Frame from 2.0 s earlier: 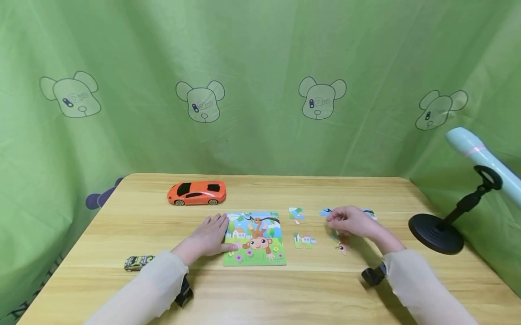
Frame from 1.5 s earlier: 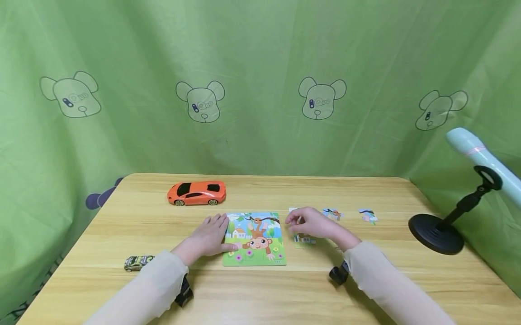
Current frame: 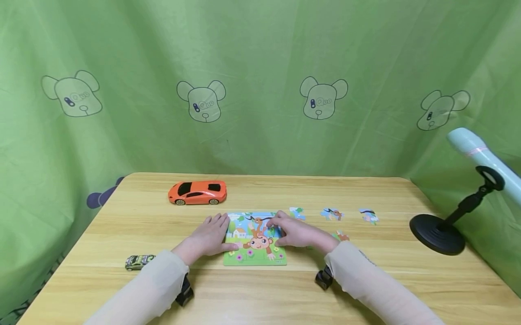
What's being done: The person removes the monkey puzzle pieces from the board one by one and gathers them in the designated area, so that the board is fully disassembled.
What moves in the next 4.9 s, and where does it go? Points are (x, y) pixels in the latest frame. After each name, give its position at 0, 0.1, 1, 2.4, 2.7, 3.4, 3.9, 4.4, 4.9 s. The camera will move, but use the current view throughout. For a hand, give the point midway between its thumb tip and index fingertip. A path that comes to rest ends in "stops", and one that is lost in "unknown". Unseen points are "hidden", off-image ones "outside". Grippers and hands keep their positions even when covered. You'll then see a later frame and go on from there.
puzzle piece with monkey eye and tree: (273, 232) (272, 232) (273, 234) (348, 226) (364, 233) (383, 241) stops
right hand: (283, 235) (283, 235) (284, 236) (368, 222) (383, 227) (398, 236) (398, 236) (382, 225) (332, 212)

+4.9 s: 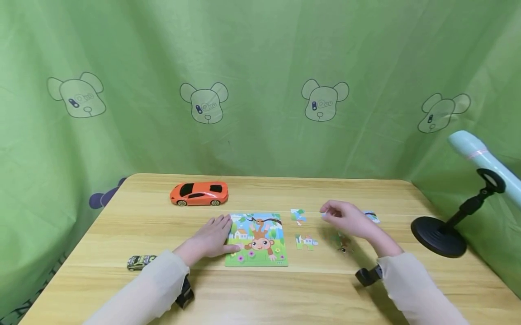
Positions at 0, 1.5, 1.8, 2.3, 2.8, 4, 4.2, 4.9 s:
corner puzzle piece with yellow and pink flowers: (239, 254) (239, 254) (238, 252) (237, 252) (239, 249) (265, 248) (280, 252) (314, 284)
right hand: (333, 214) (256, 247) (253, 245) (253, 247) (255, 242) (281, 237) (296, 242) (325, 271)

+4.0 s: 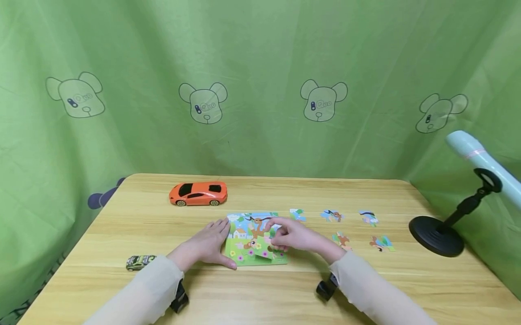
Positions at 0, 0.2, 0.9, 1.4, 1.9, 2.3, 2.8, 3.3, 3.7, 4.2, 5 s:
corner puzzle piece with yellow and pink flowers: (264, 247) (279, 251) (313, 284) (315, 289) stops
right hand: (280, 236) (295, 242) (324, 271) (326, 275) (310, 258) (288, 247) (275, 248) stops

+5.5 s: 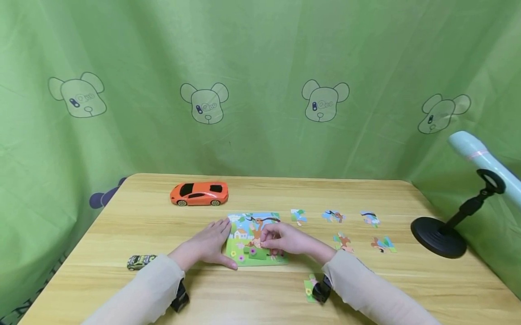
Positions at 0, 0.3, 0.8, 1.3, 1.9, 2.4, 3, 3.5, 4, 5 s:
puzzle piece with monkey smile and grass: (258, 252) (258, 252) (259, 248) (282, 246) (336, 261) (359, 288) stops
right hand: (275, 243) (275, 243) (277, 240) (300, 236) (351, 251) (376, 275) (375, 271) (348, 248) (308, 239) (285, 243)

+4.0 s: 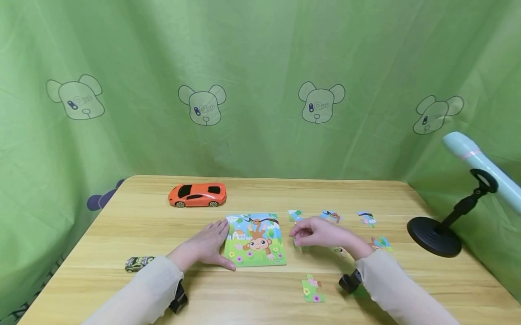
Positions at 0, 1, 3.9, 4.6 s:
corner puzzle piece with monkey arm and flowers: (274, 252) (274, 251) (305, 233) (366, 246)
right hand: (305, 239) (283, 244) (322, 223) (380, 235)

